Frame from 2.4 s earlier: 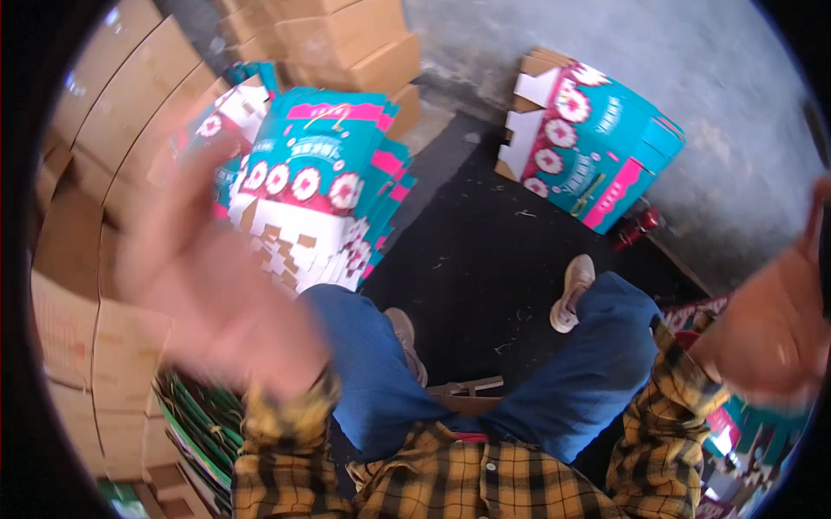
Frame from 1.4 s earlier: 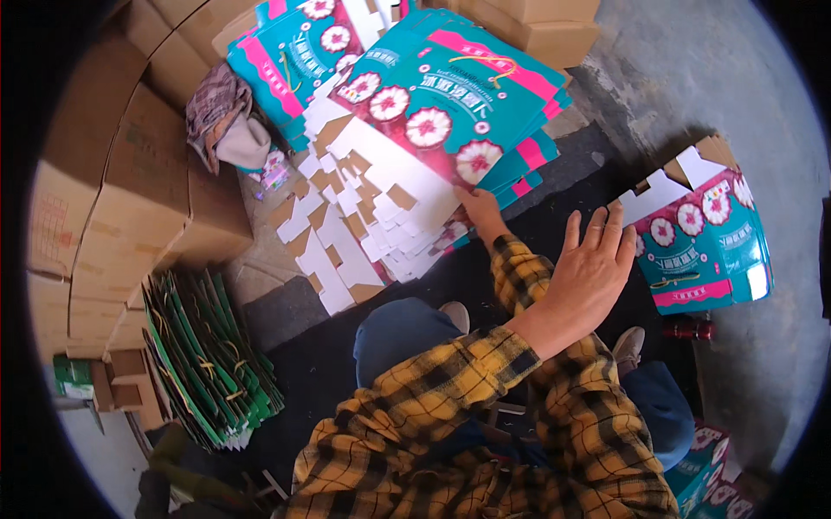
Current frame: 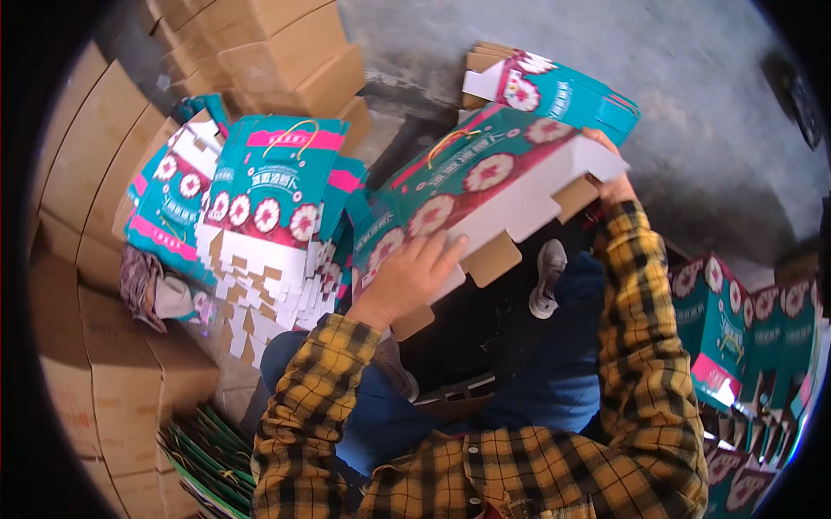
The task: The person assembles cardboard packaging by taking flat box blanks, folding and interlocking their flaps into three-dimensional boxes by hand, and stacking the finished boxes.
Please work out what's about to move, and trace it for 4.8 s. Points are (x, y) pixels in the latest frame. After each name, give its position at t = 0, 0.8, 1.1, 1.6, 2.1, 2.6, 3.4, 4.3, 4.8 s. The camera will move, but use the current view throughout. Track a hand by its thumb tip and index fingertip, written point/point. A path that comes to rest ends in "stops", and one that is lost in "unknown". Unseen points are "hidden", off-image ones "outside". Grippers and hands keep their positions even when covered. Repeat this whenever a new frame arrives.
teal and pink cardboard gift box: (483, 195) (477, 247) (511, 230) (495, 246) (496, 254) (498, 246) (464, 259) (441, 257) (442, 261)
left hand: (448, 264)/(467, 234) (449, 250)/(445, 228) (441, 276)/(439, 243) (464, 327)/(471, 284) (478, 339)/(480, 299) (484, 312)/(478, 283) (423, 327)/(424, 308) (431, 306)/(417, 279) (373, 274)/(348, 259)
right hand: (596, 133)/(581, 126) (485, 226)/(493, 196) (535, 181)/(535, 169) (522, 186)/(527, 173) (522, 191)/(522, 173) (515, 191)/(515, 173) (517, 184)/(502, 218) (490, 264)/(475, 239) (501, 216)/(503, 199)

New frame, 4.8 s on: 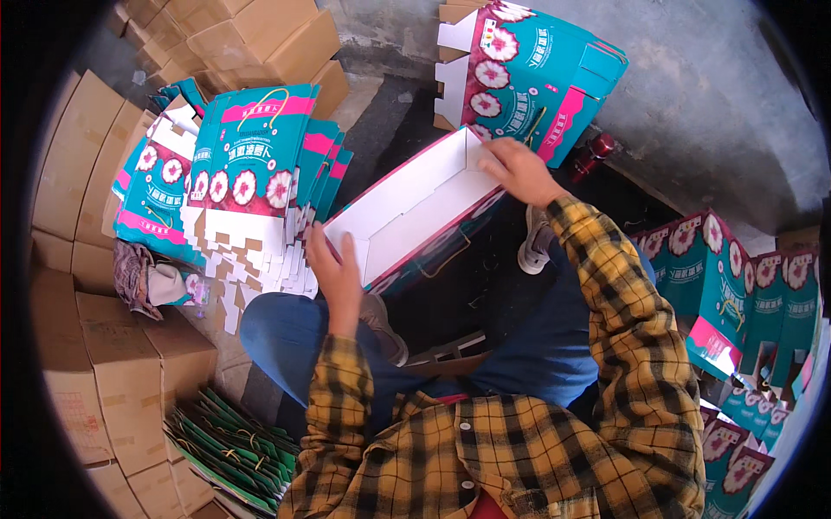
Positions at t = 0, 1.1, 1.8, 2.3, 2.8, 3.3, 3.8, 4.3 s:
teal and pink cardboard gift box: (415, 214) (447, 178) (447, 227) (451, 227) (453, 227) (447, 237) (444, 231) (441, 232)
left hand: (351, 233)/(326, 219) (339, 243)/(345, 226) (379, 239)/(374, 238) (387, 246)/(376, 241) (370, 247)/(364, 241) (383, 252)/(369, 239) (396, 267)/(383, 248) (366, 244)/(376, 253)
right hand: (483, 165)/(486, 148) (545, 139)/(528, 135) (490, 197)/(500, 184) (498, 143)/(508, 162) (492, 185)/(503, 172) (492, 213)/(499, 170) (496, 216)/(507, 211) (491, 218)/(516, 181)

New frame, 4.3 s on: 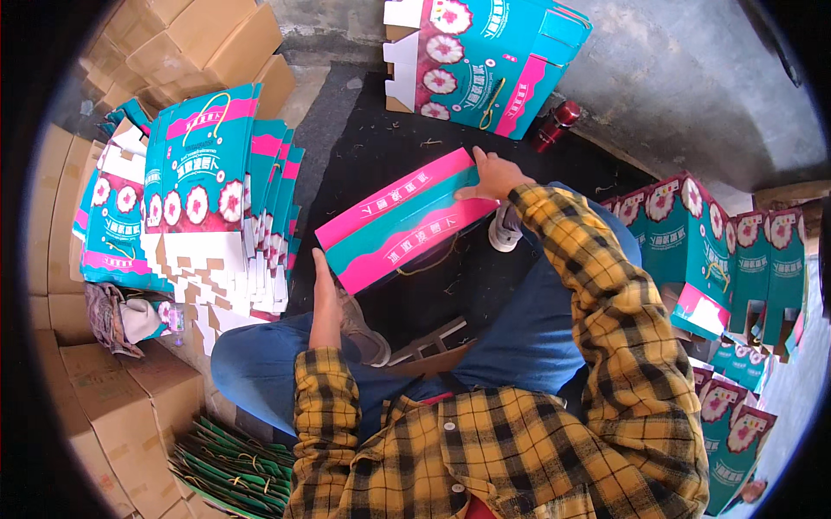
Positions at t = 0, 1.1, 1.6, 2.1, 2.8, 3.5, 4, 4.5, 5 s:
teal and pink cardboard gift box: (405, 221) (631, 161) (724, 253) (722, 240) stops
left hand: (328, 246)/(340, 252) (494, 205)/(484, 175) (685, 303)/(697, 250) (659, 319)/(682, 276) (516, 333)/(534, 304) (432, 312)/(425, 280) (360, 183)/(347, 161) (295, 144)/(283, 143) (312, 129)/(298, 116)
right hand: (456, 201)/(478, 159) (742, 239)/(748, 215) (739, 333)/(737, 320) (715, 348)/(718, 345) (607, 307)/(614, 289) (553, 243)/(545, 221) (498, 268)/(493, 256) (287, 224)/(295, 225) (242, 218)/(256, 221)

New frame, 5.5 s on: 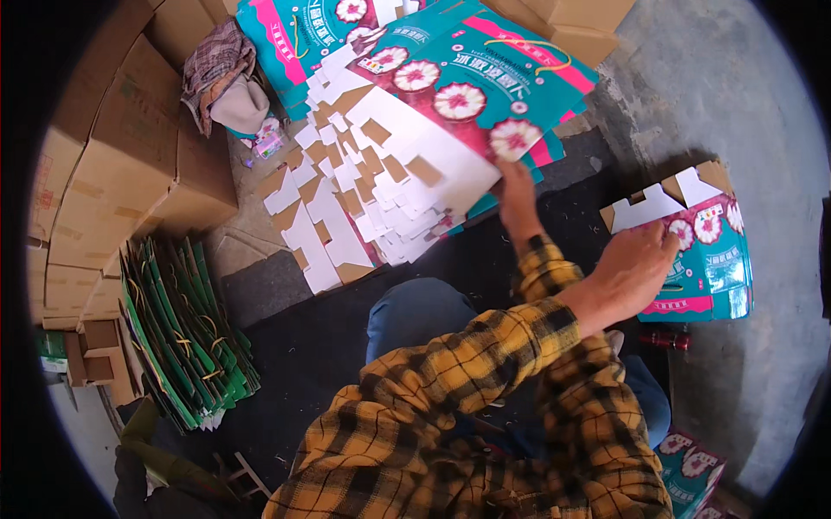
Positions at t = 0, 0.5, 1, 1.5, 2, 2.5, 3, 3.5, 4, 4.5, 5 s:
teal and pink cardboard gift box: (454, 104) (650, 234) (670, 330) (635, 335) (655, 333) (653, 333) (655, 341) (651, 343) (640, 336) (638, 331) (625, 306)
left hand: (652, 260)/(656, 236) (538, 228)/(578, 181) (611, 309)/(645, 284) (609, 322)/(628, 294) (576, 345)/(615, 329) (570, 361)/(619, 339) (576, 381)/(619, 354) (576, 406)/(598, 372) (593, 364)/(623, 347) (581, 378)/(608, 358) (574, 310)/(570, 286)
right hand: (496, 153)/(488, 152) (740, 287)/(733, 273) (741, 319)/(715, 290) (650, 311)/(652, 289) (683, 310)/(685, 298) (685, 299)/(696, 289) (698, 276)/(700, 276) (668, 286)/(672, 283) (657, 293)/(670, 279) (670, 295)/(669, 294) (662, 322)/(654, 315)

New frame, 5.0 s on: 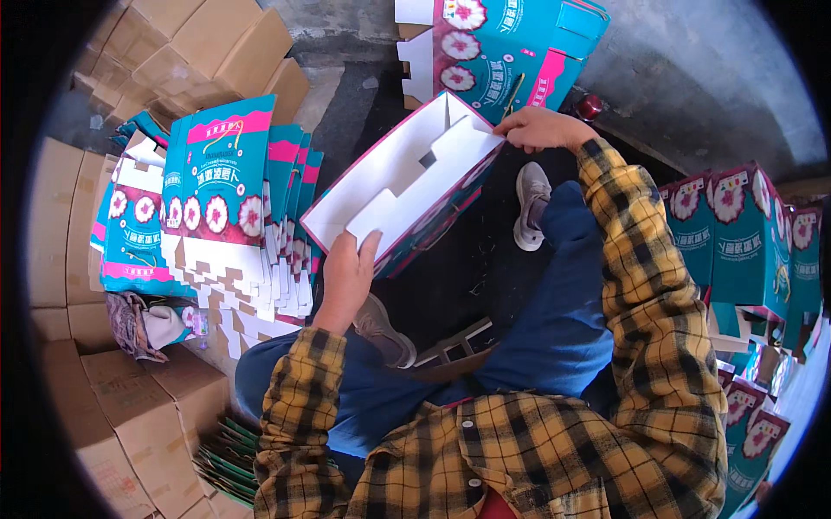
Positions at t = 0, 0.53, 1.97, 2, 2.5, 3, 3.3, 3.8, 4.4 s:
teal and pink cardboard gift box: (405, 184) (404, 181) (442, 242) (445, 244) (440, 221) (417, 172) (441, 213) (431, 220) (442, 223)
left hand: (377, 236)/(362, 221) (399, 238)/(377, 201) (337, 245)/(354, 247) (335, 246)/(352, 248) (358, 264)/(353, 236) (313, 258)/(331, 246) (353, 263)/(350, 250) (391, 251)/(373, 249) (372, 255)/(363, 249)
right hand: (505, 134)/(499, 135) (464, 177)/(436, 146) (503, 139)/(498, 172) (503, 140)/(498, 173) (514, 185)/(522, 194) (529, 165)/(520, 155) (528, 169)/(519, 172) (485, 181)/(500, 174) (489, 142)/(497, 141)

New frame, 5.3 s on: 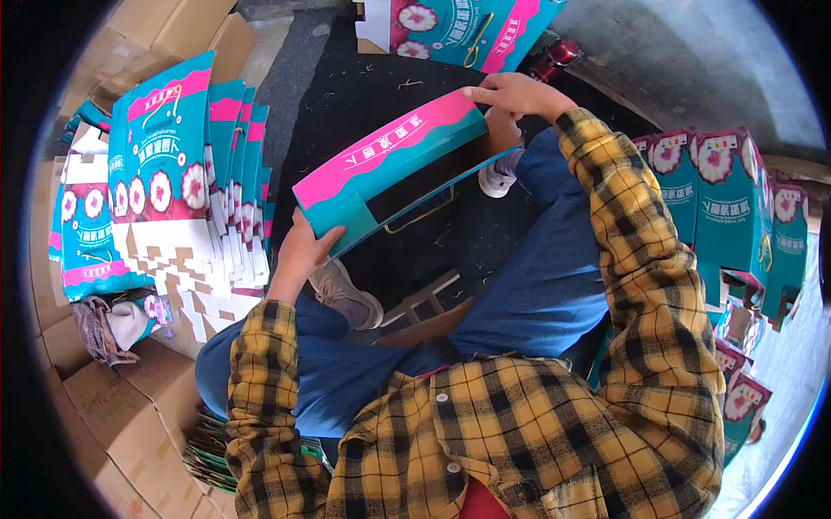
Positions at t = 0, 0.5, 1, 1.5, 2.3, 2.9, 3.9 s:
teal and pink cardboard gift box: (405, 175) (409, 167) (403, 172) (520, 59) (768, 209) stops
left hand: (342, 226)/(302, 197) (333, 213)/(321, 211) (334, 203)/(340, 220) (369, 139)/(365, 119) (733, 251)/(745, 193) (559, 221)/(575, 178) (337, 232)/(327, 211)
right hand: (464, 99)/(486, 101) (475, 138)/(480, 102) (457, 126)/(459, 126) (655, 106)/(671, 54) (772, 292)/(787, 306) (613, 513)/outside (520, 203)/(508, 188)

